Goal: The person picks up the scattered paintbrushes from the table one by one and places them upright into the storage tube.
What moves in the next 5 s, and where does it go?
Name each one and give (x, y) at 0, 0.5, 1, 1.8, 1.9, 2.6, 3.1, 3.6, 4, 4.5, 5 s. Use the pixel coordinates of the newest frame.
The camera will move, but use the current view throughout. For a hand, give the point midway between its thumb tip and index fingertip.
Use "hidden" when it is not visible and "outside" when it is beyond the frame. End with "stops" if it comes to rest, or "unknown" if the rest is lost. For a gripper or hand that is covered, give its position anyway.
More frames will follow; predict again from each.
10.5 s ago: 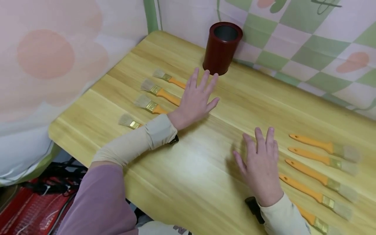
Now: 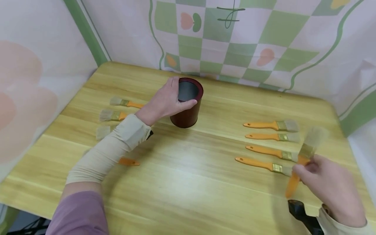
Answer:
dark red storage tube: (187, 104) (187, 105) (186, 104) (193, 117) (195, 121) (200, 134) stops
orange-handled paintbrush: (303, 161) (305, 152) (311, 143) (304, 133) (302, 133) (278, 125) (262, 118) (237, 117) (225, 120) (218, 121) (202, 125)
left hand: (195, 90) (194, 90) (194, 90) (202, 105) (205, 109) (211, 123) stops
right hand: (306, 168) (306, 157) (310, 148) (300, 140) (299, 140) (274, 128) (256, 119) (236, 117) (225, 123) (222, 122) (244, 115)

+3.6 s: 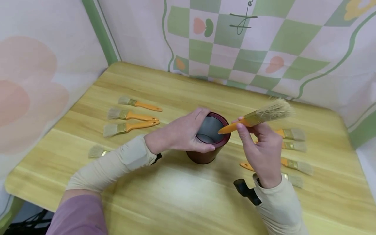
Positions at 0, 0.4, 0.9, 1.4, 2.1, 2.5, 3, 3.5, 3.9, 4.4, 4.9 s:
orange-handled paintbrush: (247, 121) (234, 124) (227, 125) (210, 128) stops
orange-handled paintbrush: (282, 177) (282, 177) (282, 177) (282, 177) (272, 171) (279, 180) (286, 185) (291, 184) (297, 181) (306, 162) (295, 134)
right hand: (246, 122) (234, 127) (231, 126) (254, 120) (285, 177) (291, 181) (293, 184) (297, 189) (302, 184) (309, 167) (297, 140)

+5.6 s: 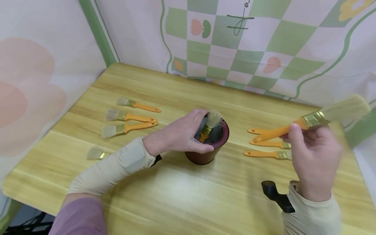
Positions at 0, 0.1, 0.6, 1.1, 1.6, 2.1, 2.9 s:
orange-handled paintbrush: (301, 124) (298, 123) (273, 123) (234, 124) (224, 128) (215, 128) (211, 132)
right hand: (300, 125) (296, 124) (270, 122) (237, 127) (228, 135) (233, 129) (242, 131)

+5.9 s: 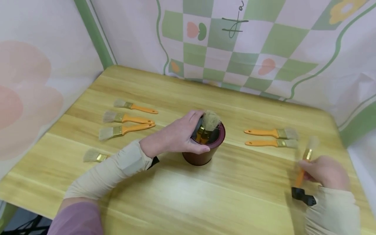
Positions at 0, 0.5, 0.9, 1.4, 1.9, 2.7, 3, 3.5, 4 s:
orange-handled paintbrush: (296, 160) (296, 145) (299, 135) (278, 125) (263, 122) (260, 118) (245, 118) (224, 119) (219, 122)

